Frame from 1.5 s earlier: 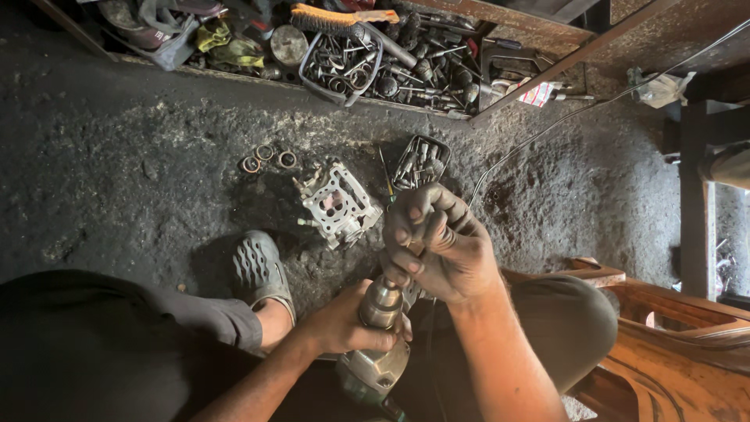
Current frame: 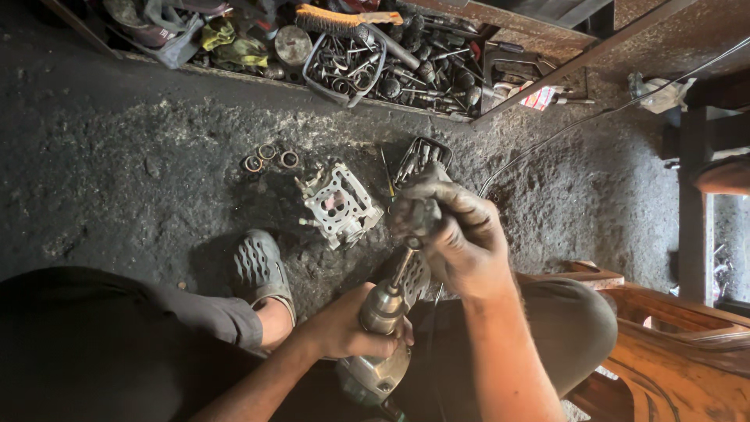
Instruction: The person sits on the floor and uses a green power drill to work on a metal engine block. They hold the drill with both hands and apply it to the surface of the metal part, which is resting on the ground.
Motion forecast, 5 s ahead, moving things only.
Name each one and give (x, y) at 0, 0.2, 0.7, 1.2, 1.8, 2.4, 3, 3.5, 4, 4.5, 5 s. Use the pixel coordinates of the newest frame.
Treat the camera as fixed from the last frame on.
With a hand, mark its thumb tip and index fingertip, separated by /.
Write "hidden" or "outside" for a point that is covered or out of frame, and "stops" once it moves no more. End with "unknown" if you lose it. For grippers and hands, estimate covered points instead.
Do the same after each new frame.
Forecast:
small dark grey abrasive piece: (421, 216) (420, 218) (427, 224) (429, 221) (429, 216) (426, 212) (433, 195) (418, 220) (414, 220) (409, 217) (418, 200)
left hand: (391, 351)/(401, 335) (390, 350)/(401, 334) (390, 348)/(400, 331) (392, 348)/(404, 329) (389, 347)/(401, 328) (390, 346)/(403, 325) (389, 346)/(399, 332) (390, 345)/(404, 326) (392, 346)/(405, 323) (392, 345)/(405, 320) (390, 349)/(401, 332)
right hand: (447, 228)/(413, 200) (436, 221)/(415, 207) (459, 226)/(427, 235) (455, 215)/(427, 233) (442, 212)/(431, 231) (436, 206)/(429, 232) (464, 192)/(427, 188) (430, 205)/(416, 224) (419, 208)/(415, 227) (411, 207)/(393, 228) (442, 191)/(416, 220)

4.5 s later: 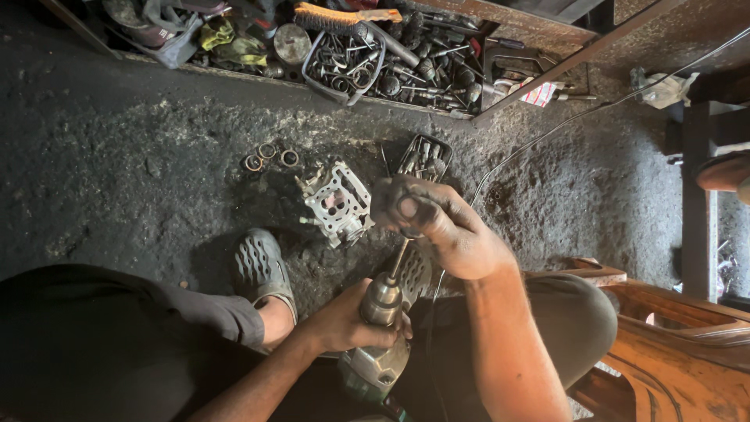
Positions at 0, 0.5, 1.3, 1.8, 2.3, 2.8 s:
small dark grey abrasive piece: (408, 215) (417, 198) (398, 214) (420, 214) (405, 211) (404, 212)
left hand: (392, 343)/(406, 318) (390, 346)/(401, 330) (396, 345)/(405, 336) (392, 348)/(405, 326) stops
right hand: (410, 205)/(393, 226) (440, 188)/(415, 217) (411, 204)/(387, 213) (437, 203)/(415, 232) (418, 203)/(421, 240) (417, 205)/(414, 237)

